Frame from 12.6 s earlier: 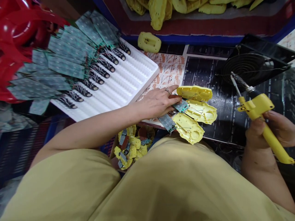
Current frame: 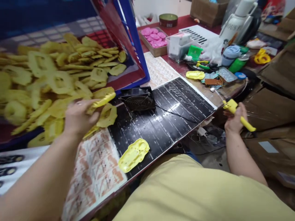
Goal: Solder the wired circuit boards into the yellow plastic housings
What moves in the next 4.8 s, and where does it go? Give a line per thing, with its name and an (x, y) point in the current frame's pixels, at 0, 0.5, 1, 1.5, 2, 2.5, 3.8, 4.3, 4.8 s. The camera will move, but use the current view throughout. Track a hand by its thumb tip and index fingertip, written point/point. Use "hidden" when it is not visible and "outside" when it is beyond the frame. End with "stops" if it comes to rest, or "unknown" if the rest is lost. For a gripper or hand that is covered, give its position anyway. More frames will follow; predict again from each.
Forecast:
yellow soldering gun: (234, 110) (234, 112) (196, 118) (148, 127) (151, 127) (145, 140) (148, 132) (146, 137) (166, 137)
yellow plastic housing: (102, 101) (124, 136) (121, 146) stops
yellow plastic housing: (107, 115) (107, 115) (107, 115) (108, 113) (115, 130) (116, 132) (109, 137) stops
wired circuit board: hidden hidden hidden hidden hidden hidden outside (99, 181) hidden
left hand: (101, 103)/(104, 101) (123, 141)/(122, 139) (140, 147)/(134, 134) (98, 121)/(108, 112) (111, 127)/(121, 113) (123, 143)/(122, 132) outside (114, 150)/(113, 150) (134, 154)/(138, 152)
right hand: (238, 107)/(235, 102) (233, 107)/(224, 101) unknown

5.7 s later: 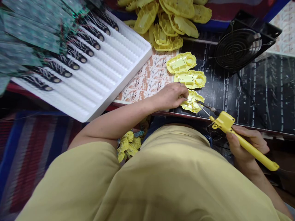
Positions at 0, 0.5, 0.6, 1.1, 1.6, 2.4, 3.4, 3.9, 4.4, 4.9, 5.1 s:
yellow soldering gun: (226, 124) (215, 125) (214, 125) (229, 125) (219, 126) (223, 122) (220, 118) (231, 112) (217, 86) (211, 78) (210, 76)
wired circuit board: hidden hidden hidden hidden hidden hidden (161, 111) (163, 108) (165, 104) stops
wired circuit board: hidden hidden hidden hidden hidden hidden hidden hidden outside (101, 10) (114, 23)
left hand: (182, 98)/(184, 100) (183, 98)/(185, 101) (183, 98)/(185, 101) (183, 98)/(185, 101) (183, 98)/(185, 101) (183, 98)/(185, 101) (184, 96)/(185, 100) (185, 96)/(184, 99) (178, 86)/(177, 90) (108, 10)/(116, 10) outside
right hand: (223, 130)/(231, 129) (212, 132)/(219, 137) (211, 132)/(216, 135) (222, 135)/(226, 134) (216, 135)/(221, 134) (219, 129)/(227, 125) (220, 126)/(225, 127) (231, 121)/(234, 119) (210, 98)/(209, 85) unknown

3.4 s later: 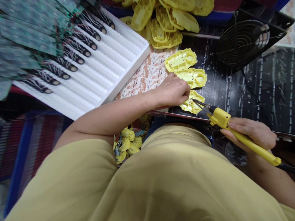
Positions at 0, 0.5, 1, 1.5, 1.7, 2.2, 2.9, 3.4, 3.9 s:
yellow soldering gun: (221, 120) (233, 112) (219, 85) (213, 76) (211, 74) (209, 80) (237, 86) (224, 112) (221, 111)
yellow plastic housing: (192, 78) (192, 78) (192, 78) (192, 78) (187, 80) (187, 84) (197, 89) stops
wired circuit board: (160, 111) (162, 109) (164, 104) stops
wired circuit board: hidden hidden outside (91, 6) (106, 20) (139, 50) hidden hidden (167, 72)
left hand: (184, 96)/(185, 99) (184, 96)/(184, 99) (177, 85)/(176, 90) (103, 6)/(112, 5) outside (165, 29)/(158, 37) (188, 85)/(190, 86) stops
right hand: (221, 128)/(226, 129) (233, 122)/(236, 120) (211, 97)/(209, 85) unknown

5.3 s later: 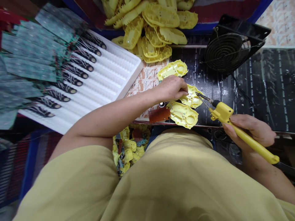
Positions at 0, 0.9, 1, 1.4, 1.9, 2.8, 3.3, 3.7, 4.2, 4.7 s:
yellow soldering gun: (224, 114) (220, 113) (225, 113) (216, 114) (215, 113) (208, 92) (206, 89) (195, 76) (183, 64) (193, 41)
yellow plastic housing: (172, 70) (172, 70) (172, 70) (172, 70) (172, 70) (181, 69) (176, 79) (176, 79) (175, 79) (180, 83)
wired circuit board: hidden (160, 84) (161, 84) (160, 84) (160, 84) (168, 95) stops
wired circuit board: hidden hidden hidden hidden hidden (59, 15) (41, 18) (49, 21) (71, 25) (150, 64)
left hand: (183, 94)/(186, 95) (183, 94)/(186, 95) (183, 94)/(186, 95) (183, 93)/(186, 95) (183, 93)/(186, 95) (176, 78)/(177, 74) (97, 29)/(103, 31) (83, 19)/(90, 20) outside (159, 15)/(153, 30)
right hand: (219, 122)/(225, 123) (216, 121)/(223, 124) (219, 121)/(225, 124) (213, 121)/(221, 124) (213, 122)/(220, 124) (201, 105)/(198, 101) (202, 101)/(195, 94) unknown

